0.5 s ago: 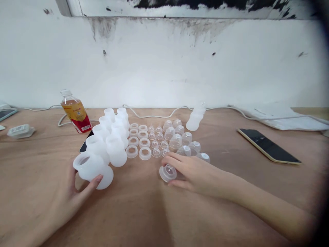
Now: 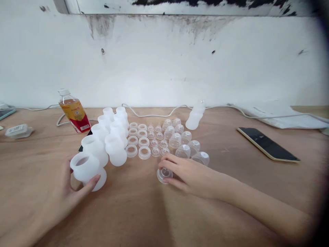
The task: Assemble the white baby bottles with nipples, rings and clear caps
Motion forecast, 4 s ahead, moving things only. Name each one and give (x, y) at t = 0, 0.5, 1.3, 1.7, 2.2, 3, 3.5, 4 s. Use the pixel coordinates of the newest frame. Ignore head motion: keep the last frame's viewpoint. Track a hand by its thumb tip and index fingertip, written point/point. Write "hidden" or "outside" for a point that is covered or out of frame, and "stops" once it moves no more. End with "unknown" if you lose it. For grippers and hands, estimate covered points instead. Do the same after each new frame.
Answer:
translucent screw ring: (164, 175) (160, 178) (157, 168) (157, 168) (153, 169) hidden hidden hidden
clear silicone nipple: (166, 172) (161, 175) (185, 166) (176, 166) (167, 162) (160, 162) stops
white baby bottle body: (194, 119) (194, 119) (194, 119) (194, 119) (194, 119) (194, 119) (170, 134) (152, 185)
translucent screw ring: (198, 110) (198, 110) (198, 110) (198, 110) (198, 110) (197, 121) (197, 130) (163, 179)
clear silicone nipple: (200, 105) (200, 105) (200, 105) (200, 105) (200, 105) (207, 117) (213, 128) (175, 174)
clear dome cap: (200, 106) (200, 106) (200, 106) (200, 106) (200, 106) (200, 106) (214, 128) (243, 129)
left hand: (95, 171)/(84, 157) (122, 192)/(119, 173) (156, 176)/(159, 160) (154, 174)/(159, 160) (153, 174)/(150, 174) (148, 171)/(149, 168) (173, 170)/(173, 142) (165, 191)/(161, 173)
right hand: (167, 178)/(162, 174) (161, 173)/(157, 174) (186, 166)/(186, 165) (177, 165)/(178, 163) (167, 164)/(164, 159) (195, 108)/(199, 96) (187, 131)/(199, 116) (202, 148)/(203, 135)

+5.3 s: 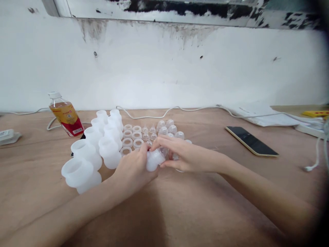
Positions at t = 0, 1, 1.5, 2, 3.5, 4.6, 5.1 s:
white baby bottle body: (153, 161) (120, 182) (105, 168) stops
translucent screw ring: (161, 155) (168, 148) (165, 165) (164, 165) hidden (128, 165) (128, 165)
clear silicone nipple: (166, 152) (178, 148) (167, 162) (166, 162) (161, 162) hidden (165, 161)
left hand: (154, 163)/(151, 155) (129, 190)/(125, 171) (111, 170)/(109, 151) (110, 171)/(111, 149) (126, 172)/(132, 175) (73, 176)/(46, 136) (99, 179)/(73, 140)
right hand: (159, 166)/(153, 156) (174, 157)/(165, 144) (166, 172)/(164, 163) (167, 164)/(166, 162) (158, 163)/(159, 160) (136, 196)/(132, 157) (103, 181)/(87, 158)

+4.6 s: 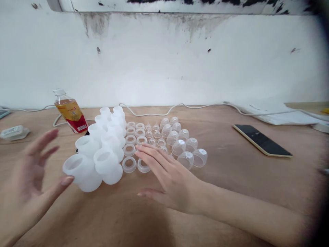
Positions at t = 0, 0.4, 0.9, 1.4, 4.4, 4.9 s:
white baby bottle body: (83, 173) (86, 168) (89, 161) stops
left hand: (77, 172)/(50, 132) (102, 175)/(77, 136) (102, 171)/(80, 135) (103, 166)/(98, 137) unknown
right hand: (139, 194)/(135, 155) (107, 177)/(90, 154) (107, 176)/(95, 144) (187, 170)/(178, 143) (170, 135)/(165, 127) (168, 134)/(163, 126)

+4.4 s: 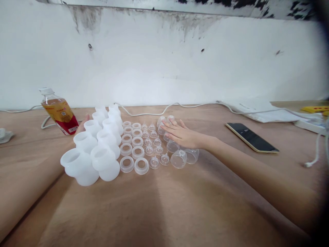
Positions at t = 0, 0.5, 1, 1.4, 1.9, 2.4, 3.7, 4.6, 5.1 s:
right hand: (166, 135)/(161, 126) (164, 134)/(159, 126) (143, 130)/(135, 126) (137, 132)/(128, 132) (137, 130)/(128, 128) (171, 211)/(147, 186) (164, 216)/(147, 182) (169, 225)/(149, 185) (167, 214)/(149, 185)

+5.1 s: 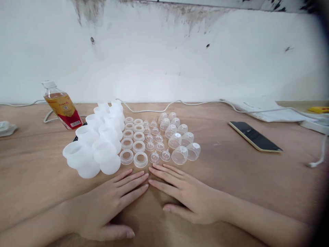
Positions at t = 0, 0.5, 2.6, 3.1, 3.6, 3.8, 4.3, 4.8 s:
translucent screw ring: (141, 159) (144, 166) hidden hidden (133, 189) (149, 161) (141, 167) (140, 160)
clear silicone nipple: (155, 157) (156, 159) (157, 169) (155, 168) (156, 167) (159, 163) (156, 160) (154, 157)
left hand: (131, 232)/(151, 186) (141, 191)/(155, 170) unknown
right hand: (167, 207)/(150, 179) (157, 162)/(151, 154) (156, 173)/(152, 167) (156, 173)/(152, 167) (156, 171)/(151, 162) (156, 167)/(152, 159) (159, 174)/(153, 168) (160, 179)/(150, 170)

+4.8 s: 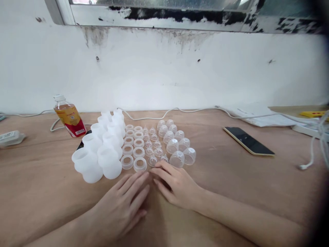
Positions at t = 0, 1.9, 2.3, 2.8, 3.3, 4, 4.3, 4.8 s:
translucent screw ring: (140, 165) (140, 165) (140, 165) (139, 165) (142, 175) (142, 168) stops
clear silicone nipple: (153, 161) (153, 161) (153, 161) (153, 161) (153, 162) (156, 171) (158, 168) (157, 166)
right hand: (159, 182)/(149, 174) (165, 198)/(151, 168) (158, 202)/(148, 176) (161, 182)/(153, 165) (157, 174)/(149, 165) (158, 176)/(150, 172) (163, 166)/(156, 163) (161, 162)/(158, 160)

